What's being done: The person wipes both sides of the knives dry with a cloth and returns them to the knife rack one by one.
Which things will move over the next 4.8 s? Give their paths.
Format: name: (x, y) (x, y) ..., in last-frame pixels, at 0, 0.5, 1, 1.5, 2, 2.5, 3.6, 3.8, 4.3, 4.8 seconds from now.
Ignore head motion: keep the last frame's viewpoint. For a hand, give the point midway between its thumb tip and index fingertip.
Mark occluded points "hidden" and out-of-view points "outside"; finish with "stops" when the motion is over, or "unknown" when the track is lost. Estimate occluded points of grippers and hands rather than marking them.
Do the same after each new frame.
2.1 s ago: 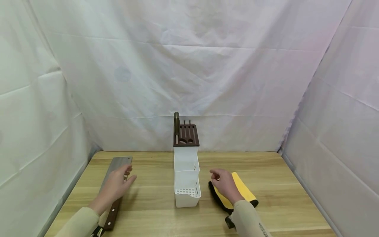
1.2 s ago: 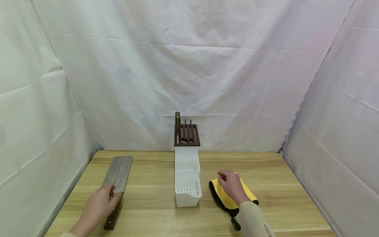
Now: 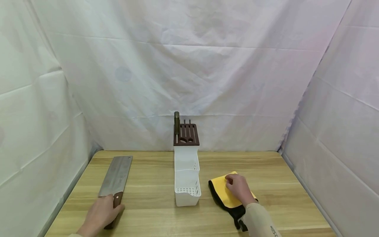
steel cleaver with wooden handle: (115, 180) (116, 180) (118, 180) (118, 178) (118, 175) (120, 174) (135, 166) (140, 166) (153, 164) (161, 161)
yellow cloth with black trim: (232, 192) (232, 192) (233, 190) (234, 189) (235, 189) (235, 188) (235, 185) (235, 184) (229, 178) (227, 173)
left hand: (116, 208) (116, 209) (115, 209) (114, 206) (113, 200) (113, 199) (127, 196) (130, 196) (137, 198) (144, 199)
right hand: (227, 183) (223, 189) (219, 196) (222, 197) (223, 196) (225, 195) (230, 192) (231, 187) (230, 180) (228, 173)

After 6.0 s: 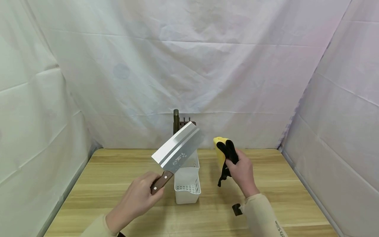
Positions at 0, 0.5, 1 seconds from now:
yellow cloth with black trim: (225, 155) (224, 142) (211, 135)
left hand: (160, 188) (164, 185) (168, 183)
right hand: (228, 157) (228, 147) (216, 141)

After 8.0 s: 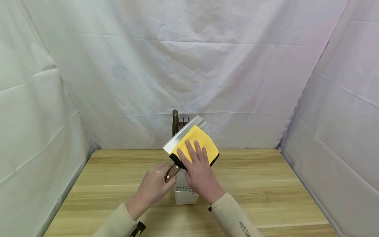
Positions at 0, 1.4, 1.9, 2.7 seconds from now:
steel cleaver with wooden handle: (174, 145) (175, 149) (179, 151) (184, 152)
yellow cloth with black trim: (195, 147) (199, 145) (205, 140) (209, 137)
left hand: (172, 176) (172, 179) (172, 180) (172, 187)
right hand: (184, 161) (186, 156) (192, 149) (195, 142)

